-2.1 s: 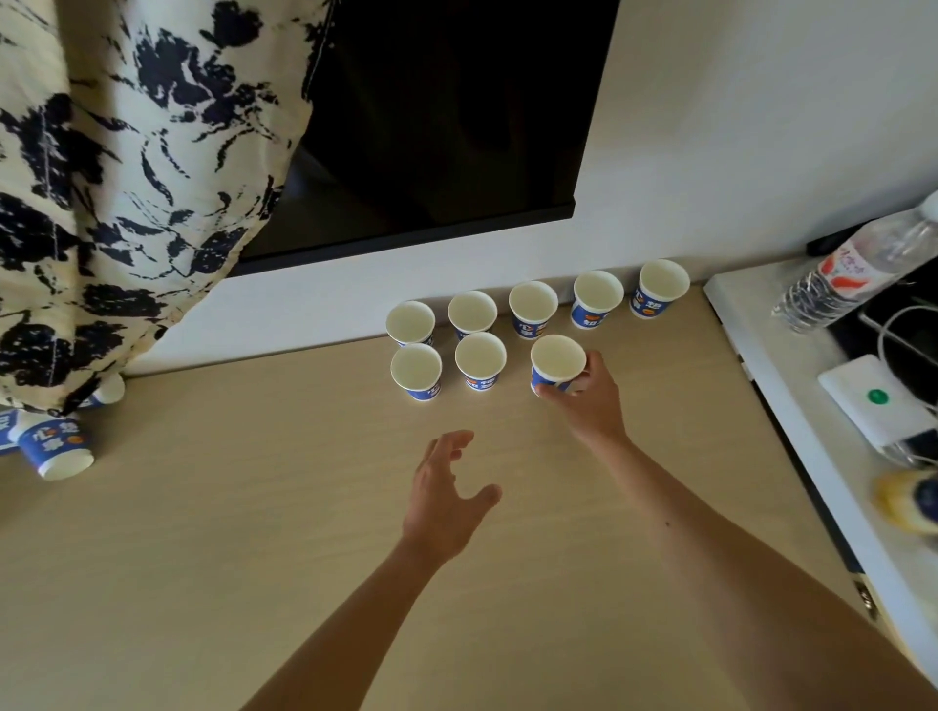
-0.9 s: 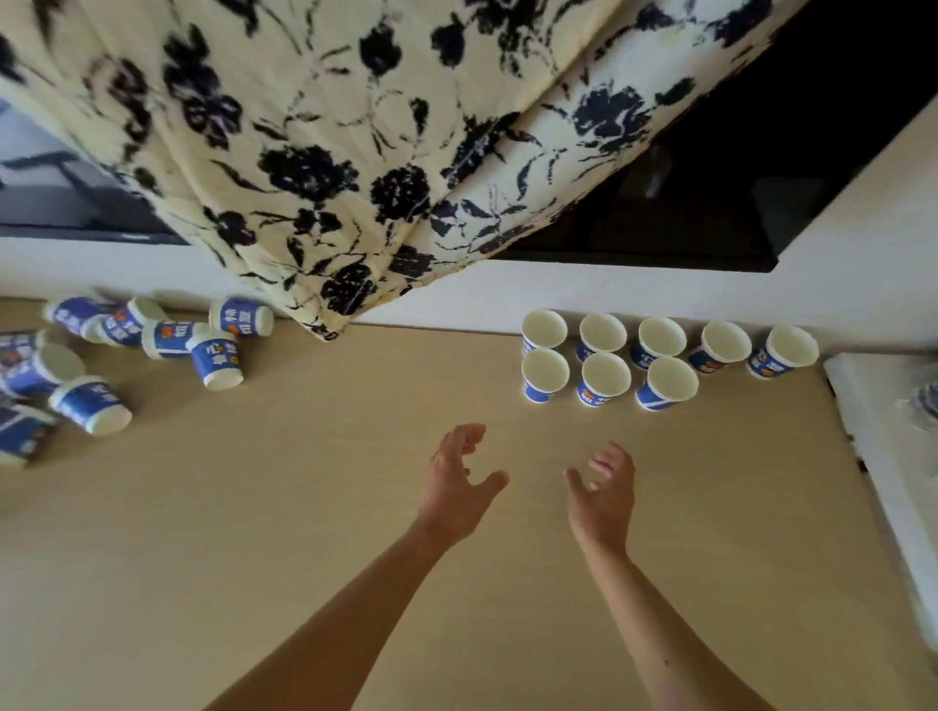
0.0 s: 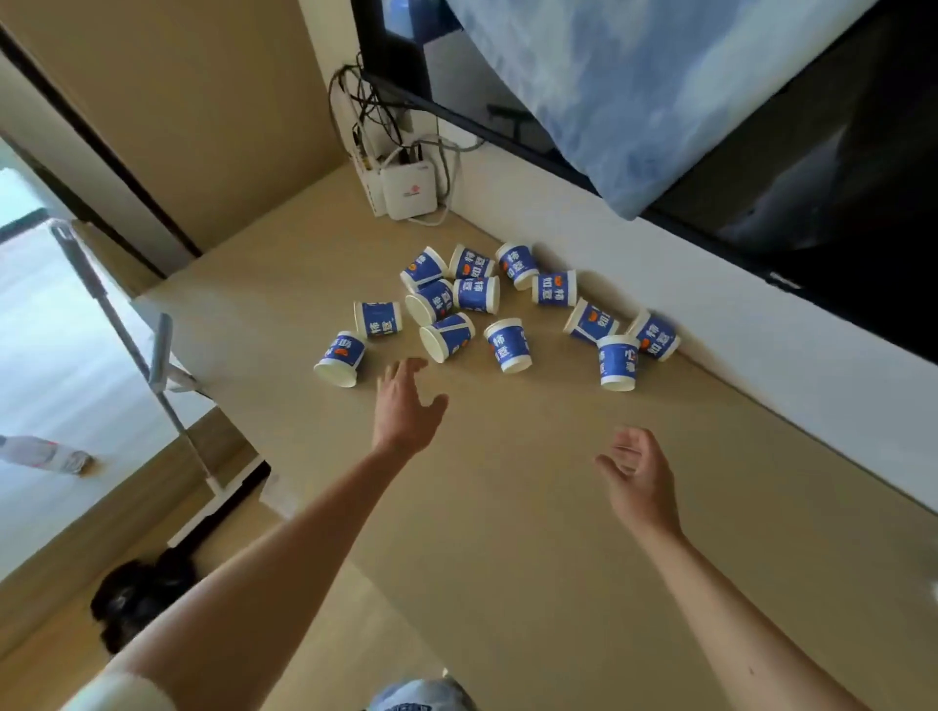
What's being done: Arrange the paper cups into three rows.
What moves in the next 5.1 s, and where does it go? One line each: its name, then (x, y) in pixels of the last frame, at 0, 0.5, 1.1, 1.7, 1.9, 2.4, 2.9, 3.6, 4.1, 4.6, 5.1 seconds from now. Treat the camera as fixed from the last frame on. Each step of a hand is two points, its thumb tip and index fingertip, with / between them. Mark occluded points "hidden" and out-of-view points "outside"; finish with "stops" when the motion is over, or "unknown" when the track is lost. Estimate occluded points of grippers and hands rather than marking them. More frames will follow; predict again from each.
blue and white paper cup: (340, 359) (343, 345) (381, 407) (418, 415) (485, 422) (772, 577) outside outside outside outside outside
blue and white paper cup: (447, 337) (447, 337) (438, 342) (492, 392) (580, 412) (878, 625) outside outside outside outside outside
left hand: (443, 399)/(424, 368) (363, 387)/(358, 357) (368, 426)/(378, 380) (431, 440)/(415, 404) (499, 453)/(481, 411) (762, 620)/(754, 554) outside outside outside outside outside
right hand: (599, 462)/(615, 435) (506, 420)/(513, 387) (465, 366)/(434, 318) (489, 419)/(499, 373) (559, 437)/(590, 404) (826, 625)/(894, 624) outside outside outside outside outside

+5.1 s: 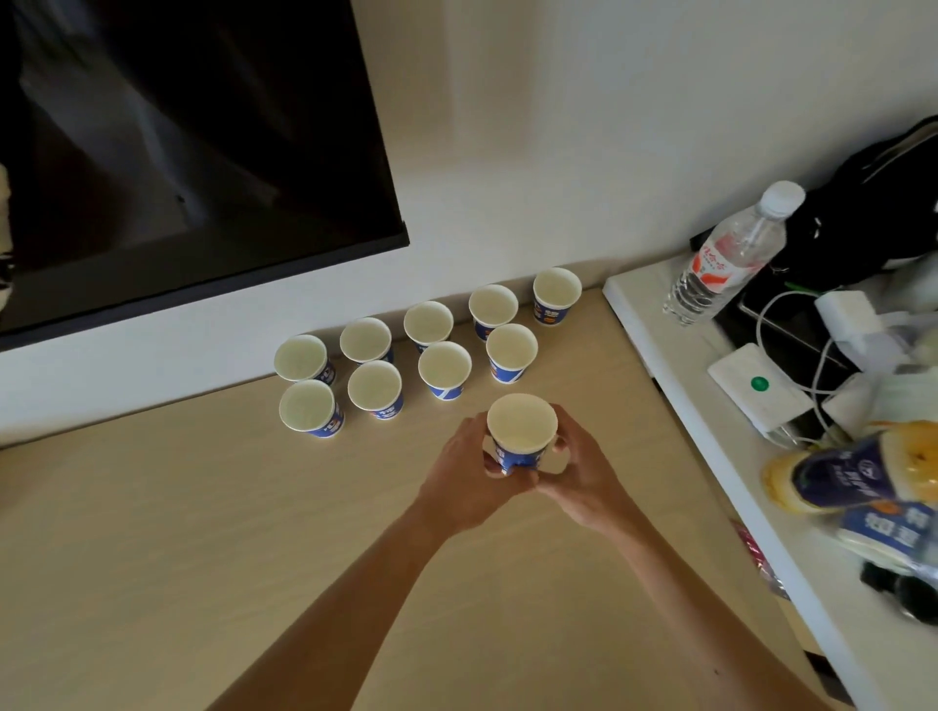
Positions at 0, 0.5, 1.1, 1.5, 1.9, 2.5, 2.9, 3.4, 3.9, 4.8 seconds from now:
blue and white paper cup: (520, 431) (577, 355) (575, 337) stops
blue and white paper cup: outside outside outside outside outside outside outside outside outside (170, 606)
blue and white paper cup: outside outside outside outside outside outside outside outside outside (285, 536)
left hand: (535, 473)/(511, 409) (478, 503)/(456, 456) (426, 516)/(405, 471) (365, 537)/(341, 492) (140, 625)/(120, 585) outside outside outside outside (163, 659)/(126, 576)
right hand: (505, 476)/(520, 417) (552, 379)/(582, 348) (551, 364)/(583, 329) (532, 456)/(566, 421) (259, 529)/(283, 479) outside outside outside outside (262, 564)/(307, 510)

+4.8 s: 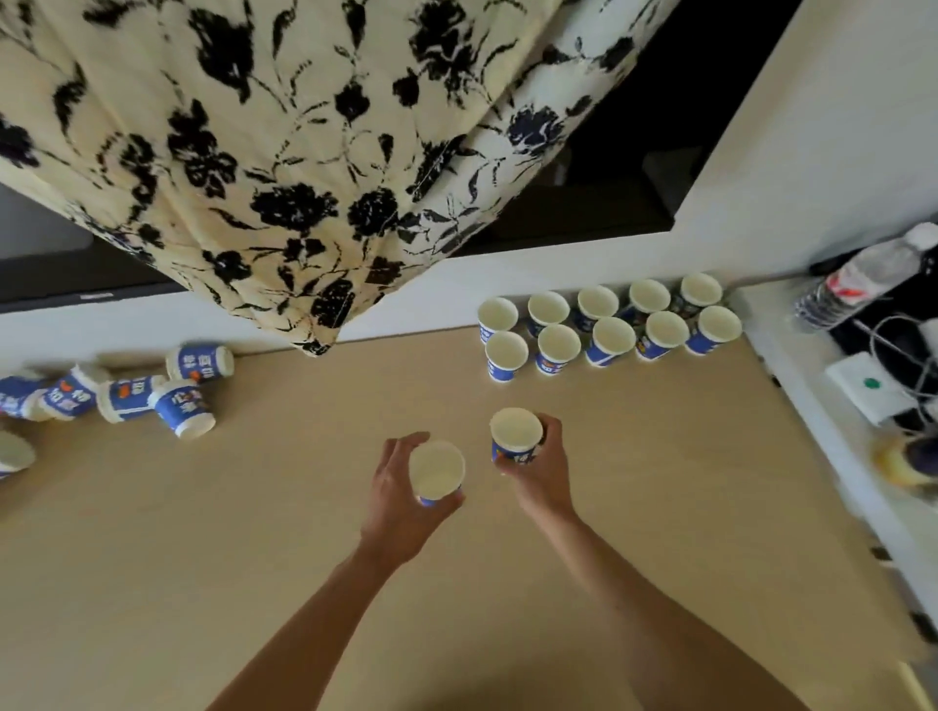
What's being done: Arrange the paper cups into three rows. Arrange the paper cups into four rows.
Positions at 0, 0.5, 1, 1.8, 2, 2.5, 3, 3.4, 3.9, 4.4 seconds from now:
blue and white paper cup: (437, 472) (466, 478) (464, 478) (504, 467) (545, 455) (581, 402) (570, 389) stops
blue and white paper cup: (516, 437) (522, 404) (516, 396) stops
left hand: (462, 496)/(430, 439) (494, 500)/(461, 444) (493, 499)/(461, 444) (535, 485)/(496, 431) (574, 477)/(540, 419) (564, 471)/(525, 423) (548, 477)/(512, 437) (534, 483)/(500, 445) (495, 491)/(457, 455) (344, 508)/(307, 484)
right hand: (493, 456)/(526, 423) (508, 421)/(533, 392) (505, 416)/(526, 387) (536, 499)/(529, 448) (542, 501)/(544, 440) (570, 424)/(590, 394) (559, 410)/(577, 386) (555, 410)/(576, 383) (568, 447)/(596, 411) (437, 506)/(447, 461)

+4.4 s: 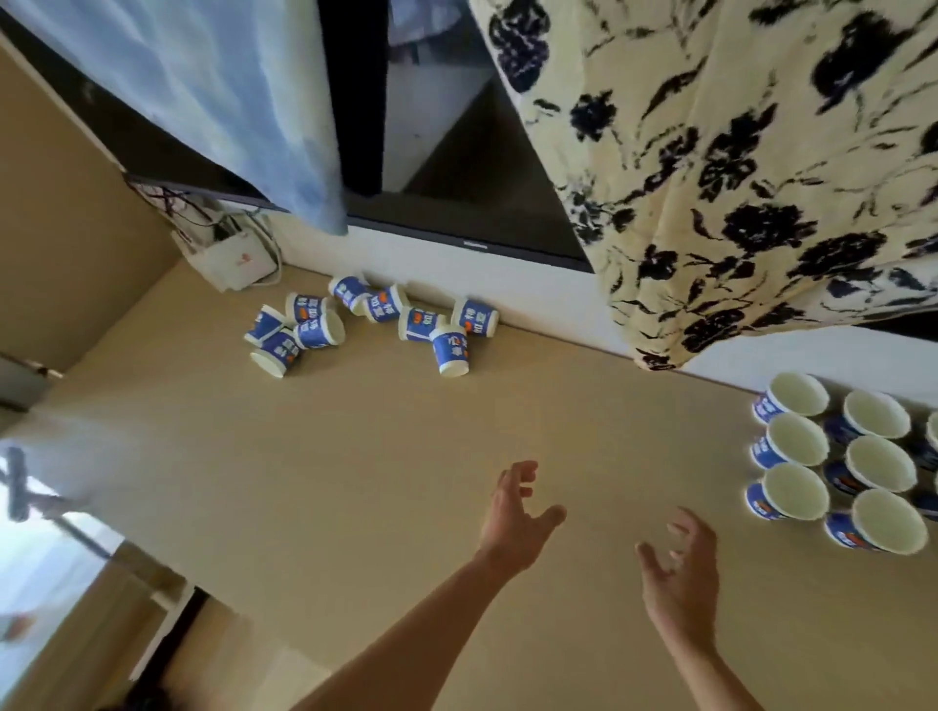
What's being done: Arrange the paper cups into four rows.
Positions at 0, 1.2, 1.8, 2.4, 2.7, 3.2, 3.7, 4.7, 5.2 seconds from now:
blue and white paper cup: (277, 352) (304, 373) (399, 425) (647, 555) (733, 612) (773, 633) (778, 636) (611, 563) (515, 524)
blue and white paper cup: (450, 350) (436, 361) (500, 432) (787, 600) (930, 651) outside outside hidden hidden
blue and white paper cup: (318, 330) (318, 330) (318, 330) (318, 330) (318, 330) (318, 330) (318, 330) (318, 330) (238, 569)
left hand: (562, 507)/(534, 465) (306, 388)/(287, 364) (419, 441)/(401, 394) (672, 602)/(651, 528) (762, 662)/(738, 581) (801, 681)/(775, 595) (806, 685)/(779, 596) (412, 529)/(336, 490) (225, 597)/(194, 557)
right hand: (643, 555)/(673, 518) (427, 375)/(433, 342) (482, 452)/(507, 418) (750, 615)/(806, 585) (888, 661)/outside (937, 586)/outside (923, 554)/outside (581, 607)/(604, 549) (490, 562)/(513, 507)

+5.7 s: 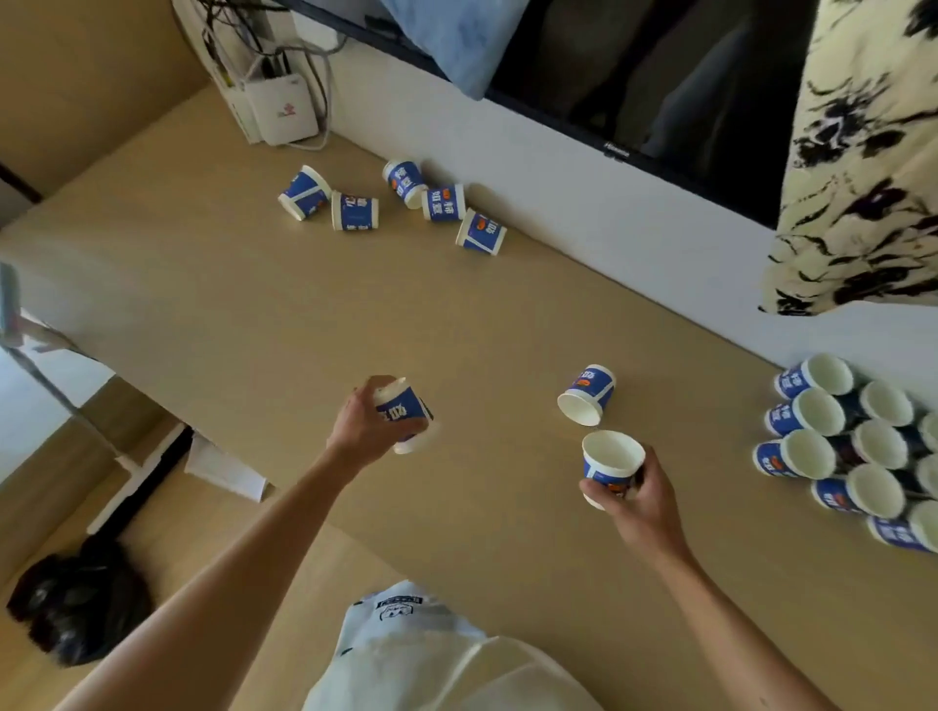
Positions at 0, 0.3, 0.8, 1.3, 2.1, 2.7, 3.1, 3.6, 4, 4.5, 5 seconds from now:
blue and white paper cup: (610, 466) (643, 502) (730, 565) (907, 642) outside outside stops
blue and white paper cup: (403, 412) (504, 426) (592, 462) (724, 543) (813, 593) (842, 620) (855, 618) outside outside outside outside
left hand: (426, 426)/(401, 385) (526, 438)/(498, 418) (653, 506)/(630, 469) (826, 630)/(812, 566) (920, 688)/(921, 621) (927, 703)/(928, 635) (936, 697)/(921, 622) outside outside (918, 636)/(916, 588) (916, 630)/(910, 579)
right hand: (582, 487)/(608, 454) (609, 516)/(644, 486) (693, 574)/(732, 546) (863, 644)/(909, 625) outside outside outside outside outside outside outside

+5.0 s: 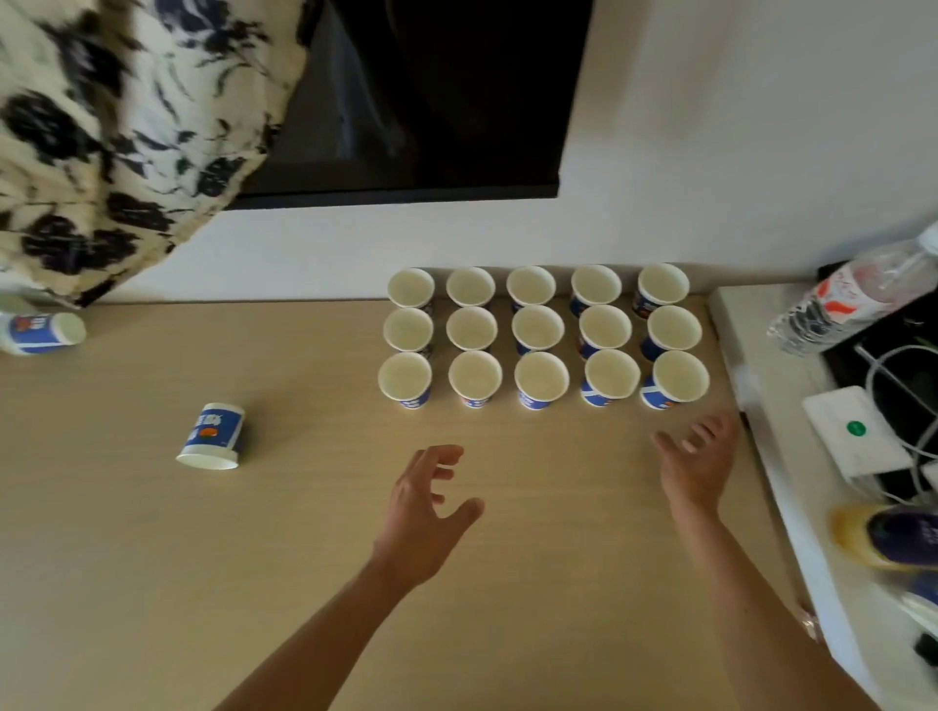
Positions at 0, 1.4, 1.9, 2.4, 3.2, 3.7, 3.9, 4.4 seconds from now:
blue and white paper cup: (213, 435) (142, 459) (115, 444) (95, 433) (293, 512) (433, 526) (462, 530) (481, 526)
blue and white paper cup: (42, 331) (42, 331) (50, 331) (75, 353) (234, 493) (376, 452) (394, 438) (407, 432)
left hand: (479, 503)/(464, 456) (9, 448)/(11, 439) (10, 350)/(1, 302) (64, 376)/(36, 335) (222, 513)/(203, 459) (383, 487)/(347, 417) (402, 470)/(363, 409) (416, 460)/(380, 404)
right hand: (653, 438)/(707, 416) (215, 448)/(174, 439) (179, 476)/(174, 427) (154, 466)/(163, 420) (317, 524)/(346, 490) (432, 533)/(468, 504) (459, 538)/(493, 508) (475, 543)/(510, 505)

